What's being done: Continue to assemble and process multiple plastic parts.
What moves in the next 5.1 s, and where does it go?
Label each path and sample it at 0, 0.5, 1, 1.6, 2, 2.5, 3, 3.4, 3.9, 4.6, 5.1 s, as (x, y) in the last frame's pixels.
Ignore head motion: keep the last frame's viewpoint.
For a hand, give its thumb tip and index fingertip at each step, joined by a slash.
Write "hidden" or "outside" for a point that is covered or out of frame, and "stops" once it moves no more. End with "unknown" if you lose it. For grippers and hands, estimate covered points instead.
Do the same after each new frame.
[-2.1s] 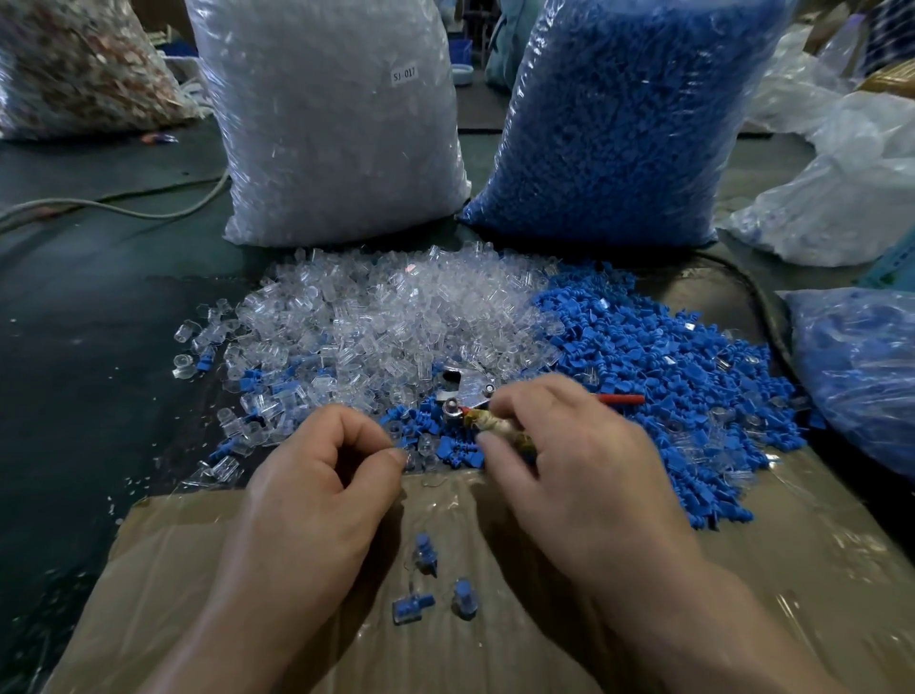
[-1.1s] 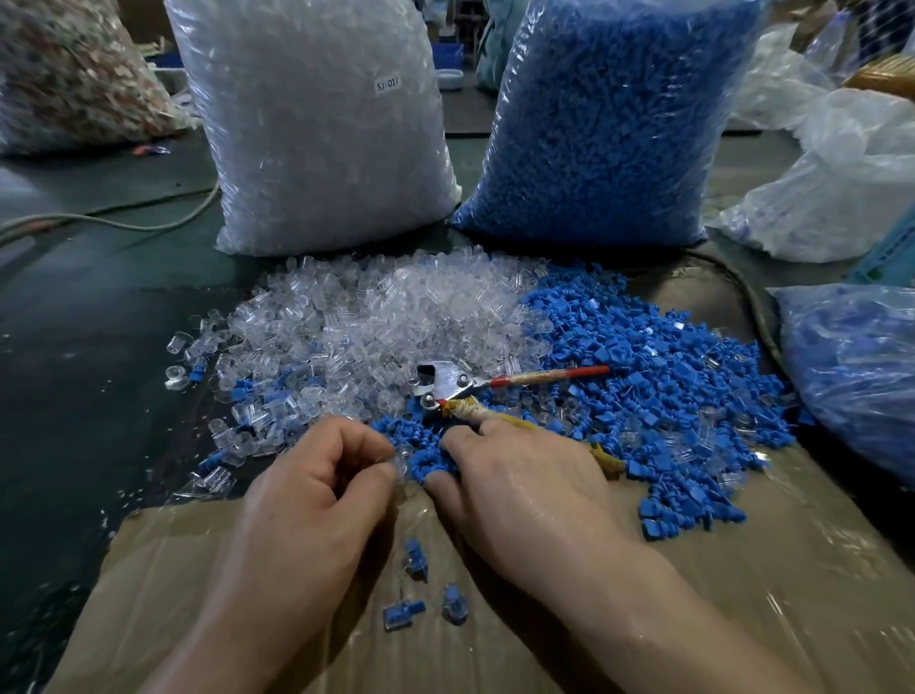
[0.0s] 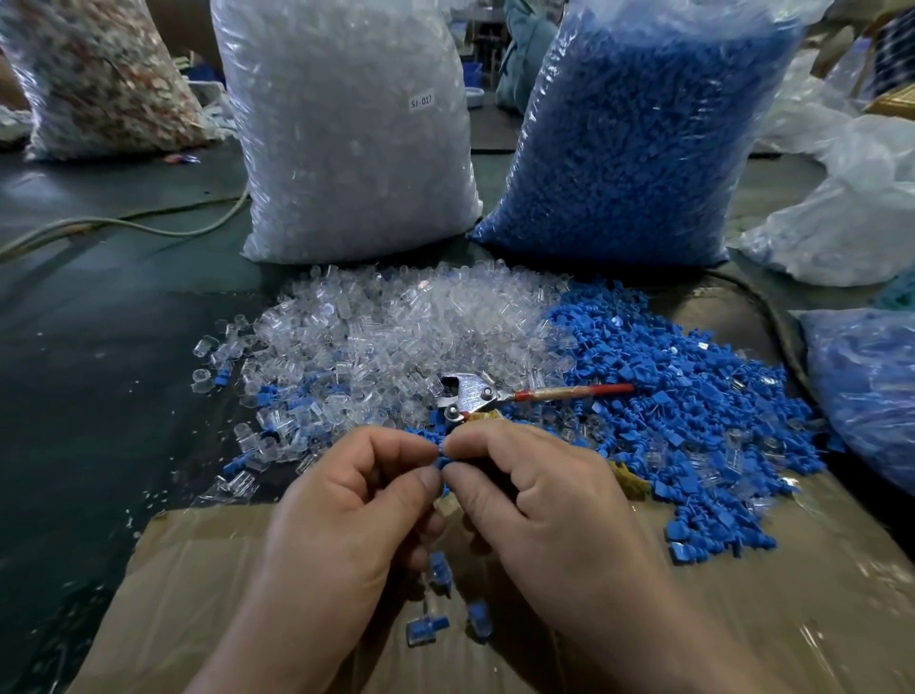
pliers with red and yellow-taped handles: (518, 406) (518, 406) (517, 408) (504, 454) (494, 465) (518, 429) stops
small blue and clear plastic part: (442, 464) (434, 471) (420, 457) (403, 445) (396, 445) (422, 469) (446, 474) (439, 478) (444, 585) (422, 624) (422, 624)
left hand: (448, 477)/(447, 459) (437, 485)/(437, 466) (424, 484)/(420, 458) (399, 470)/(399, 437) (406, 460)/(396, 430) (418, 477)/(425, 460) (440, 485)/(449, 465) (430, 466)/(418, 508) (437, 583)/(450, 554) (435, 507)/(439, 479) (438, 494)/(431, 480)
right hand: (448, 465)/(433, 454) (495, 458)/(520, 346) (522, 433)/(532, 367) (534, 507)/(496, 413) (511, 511)/(483, 433) (513, 465)/(537, 394) (453, 472)/(465, 486) (437, 481)/(455, 505) (435, 567)/(448, 550) (440, 484)/(442, 464) (440, 496)/(448, 482)

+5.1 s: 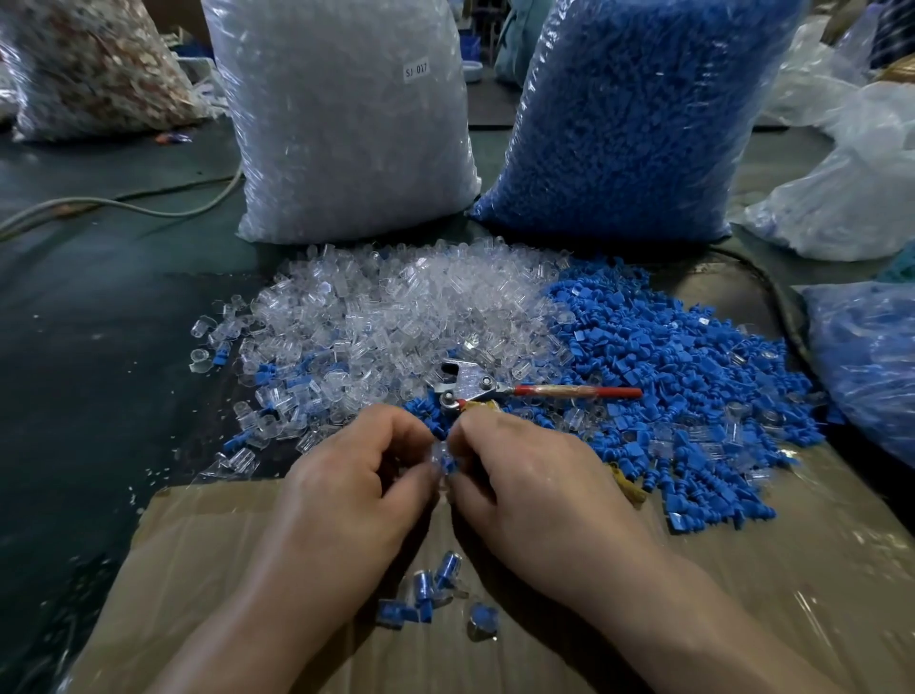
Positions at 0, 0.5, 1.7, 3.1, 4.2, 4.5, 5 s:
pliers with red and yellow-taped handles: (512, 401) (512, 401) (512, 401) (540, 356) (493, 445) (516, 416) (525, 399)
small blue and clear plastic part: (445, 459) (441, 466) (431, 450) (405, 428) (405, 431) (395, 421) (441, 455)
left hand: (437, 469)/(431, 455) (420, 451)/(415, 414) (435, 455)/(441, 445) (419, 460)/(407, 429) (406, 459)/(406, 430) (388, 442)/(389, 432) (430, 457)/(436, 444)
right hand: (439, 470)/(448, 457) (453, 458)/(453, 448) (440, 452)/(433, 447) (522, 386)/(531, 370) (484, 484)/(498, 458) (494, 457)/(517, 391) (436, 460)/(454, 456)

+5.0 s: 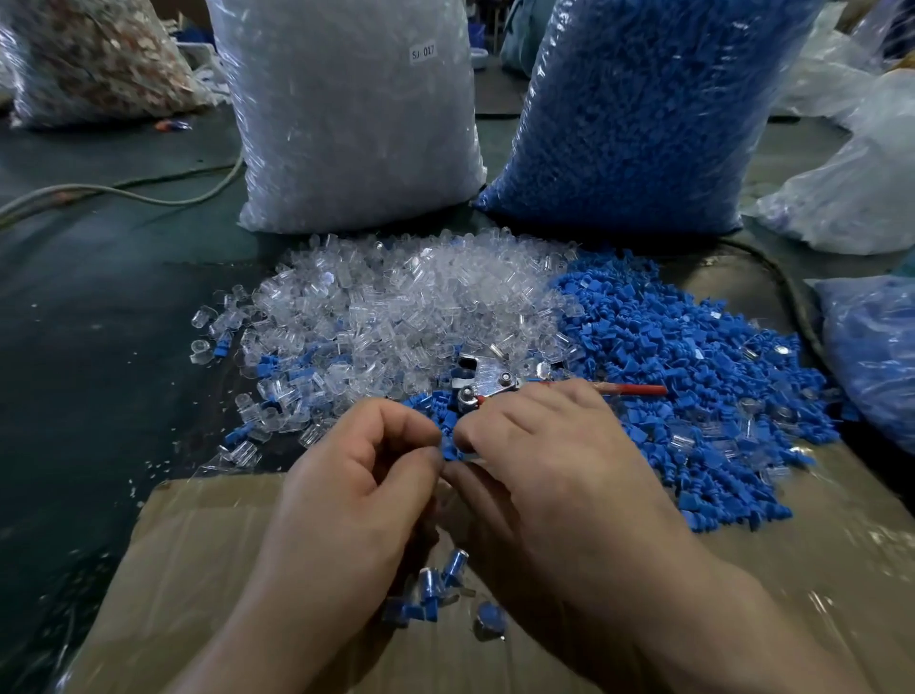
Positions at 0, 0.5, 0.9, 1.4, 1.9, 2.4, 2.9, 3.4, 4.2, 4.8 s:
small blue and clear plastic part: (448, 451) (439, 453) (437, 472) (459, 558) stops
small blue and clear plastic part: hidden hidden hidden hidden hidden (406, 432) (445, 428) (440, 430) (433, 439) (426, 432)
left hand: (437, 453)/(443, 440) (433, 413)/(418, 468) (438, 480)/(430, 467) (406, 453)/(384, 408) (443, 484)/(441, 456) (409, 440)/(412, 423) (445, 461)/(428, 422) (439, 459)/(436, 411) (454, 459)/(428, 424) (422, 447)/(431, 433)
right hand: (442, 456)/(461, 452) (439, 449)/(462, 478) (459, 455)/(509, 490) (416, 462)/(448, 422) (435, 455)/(464, 456) (464, 457)/(477, 463) (460, 428)/(443, 427) (448, 433)/(441, 429) (467, 446)/(464, 375) (518, 411)/(535, 364)

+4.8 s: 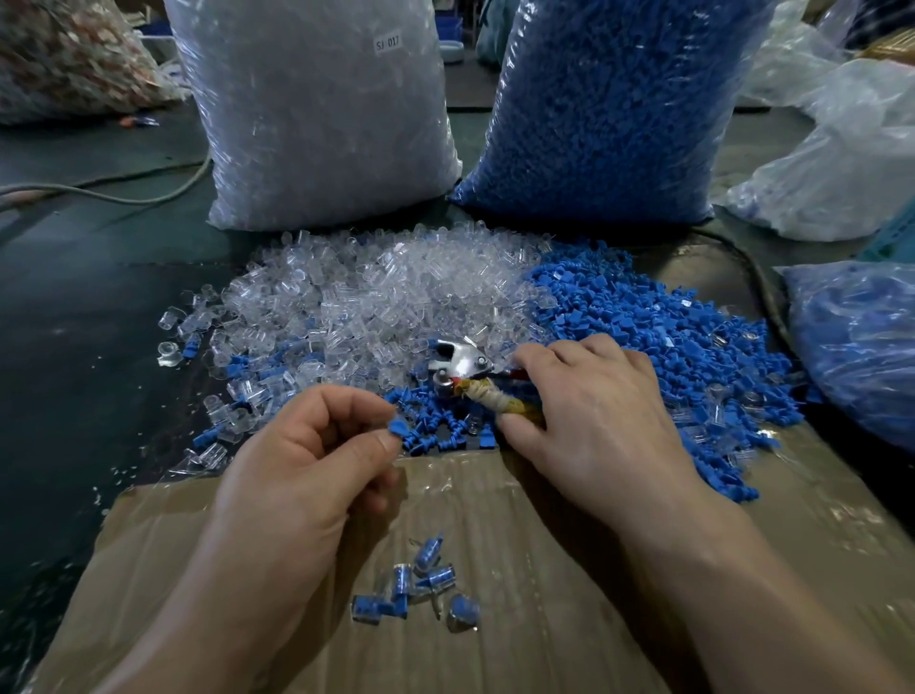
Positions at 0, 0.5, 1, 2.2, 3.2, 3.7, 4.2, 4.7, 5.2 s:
pliers with red and yellow-taped handles: (508, 389) (465, 419) (471, 424) (495, 395) (509, 391) stops
small blue and clear plastic part: (397, 428) (370, 409) (373, 407) (410, 445) (444, 474) (432, 565) stops
left hand: (395, 443)/(401, 428) (376, 423)/(372, 399) (368, 426)/(368, 397) (406, 454)/(407, 424) (435, 467)/(439, 465) (410, 464)/(382, 473) (414, 467)/(414, 445) (405, 437)/(411, 423) (413, 449)/(404, 439)
right hand: (492, 404)/(509, 356) (465, 456)/(467, 387) (465, 466)/(463, 386) (470, 420)/(491, 369) (443, 472)/(467, 518) (418, 514)/(457, 499) (406, 456)/(424, 435) (440, 430)/(447, 441) (424, 444)/(413, 433)

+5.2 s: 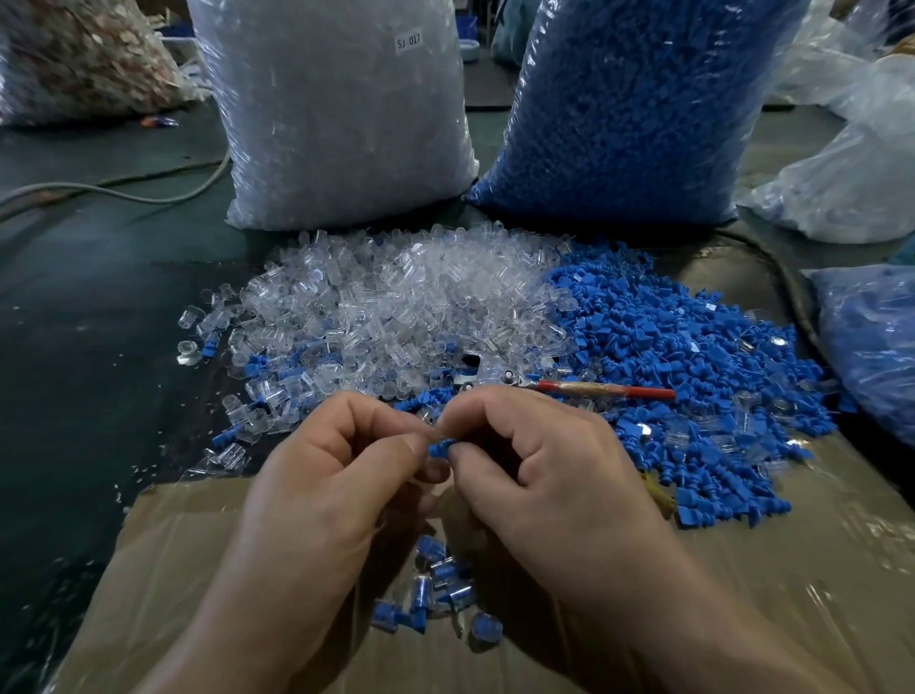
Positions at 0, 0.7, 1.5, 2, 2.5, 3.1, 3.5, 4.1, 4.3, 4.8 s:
pliers with red and yellow-taped handles: (536, 392) (536, 392) (536, 392) (529, 400) (497, 423) (491, 440) (499, 437) (516, 402) (532, 395) (532, 395)
small blue and clear plastic part: (437, 449) (441, 432) (431, 436) (422, 436) (396, 415) (389, 422) (381, 412) (431, 449) (440, 449) (432, 448)
left hand: (435, 452)/(424, 442) (440, 459)/(444, 421) (455, 455)/(435, 428) (426, 455)/(424, 435) (408, 440)/(393, 411) (400, 450)/(390, 415) (383, 432)/(371, 407) (427, 455)/(432, 436) (427, 454)/(436, 442) (412, 432)/(411, 460)
right hand: (446, 447)/(434, 436) (453, 429)/(432, 409) (452, 453)/(436, 395) (514, 428)/(535, 383) (497, 457)/(499, 416) (478, 488)/(472, 410) (486, 485)/(489, 428) (475, 421)/(491, 392) (439, 447)/(460, 467) (423, 451)/(454, 487)

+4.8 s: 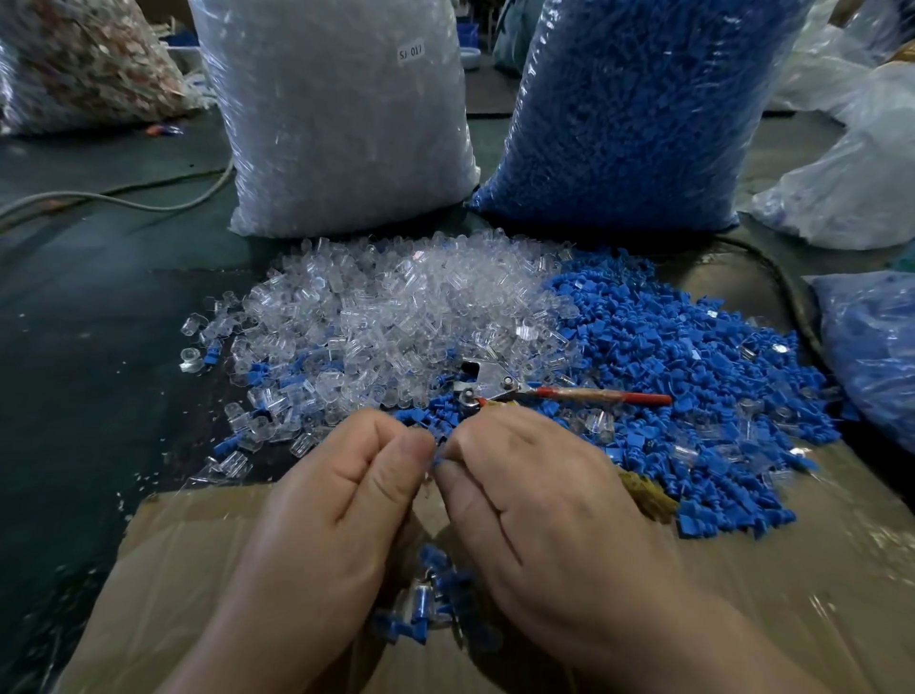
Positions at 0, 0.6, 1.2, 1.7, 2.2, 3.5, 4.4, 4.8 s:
pliers with red and yellow-taped handles: (535, 402) (535, 402) (535, 402) (535, 402) (535, 402) (535, 402) (498, 427) (494, 442)
small blue and clear plastic part: (436, 455) (434, 501) (432, 543) stops
small blue and clear plastic part: hidden hidden (439, 470) (444, 468) hidden (419, 442) (400, 421) (394, 429)
left hand: (417, 440)/(415, 467) (455, 530)/(436, 523) (427, 494)/(440, 463) (420, 468)/(423, 460) (409, 441)/(409, 441) (426, 463)/(420, 443) (400, 445)/(395, 416) (391, 451)/(397, 419)
right hand: (427, 458)/(457, 494) (451, 491)/(483, 473) (443, 463)/(452, 463) (449, 451)/(451, 444) (451, 432)/(466, 435) (489, 449)/(495, 343) (492, 461)/(497, 409) (493, 487)/(490, 409)

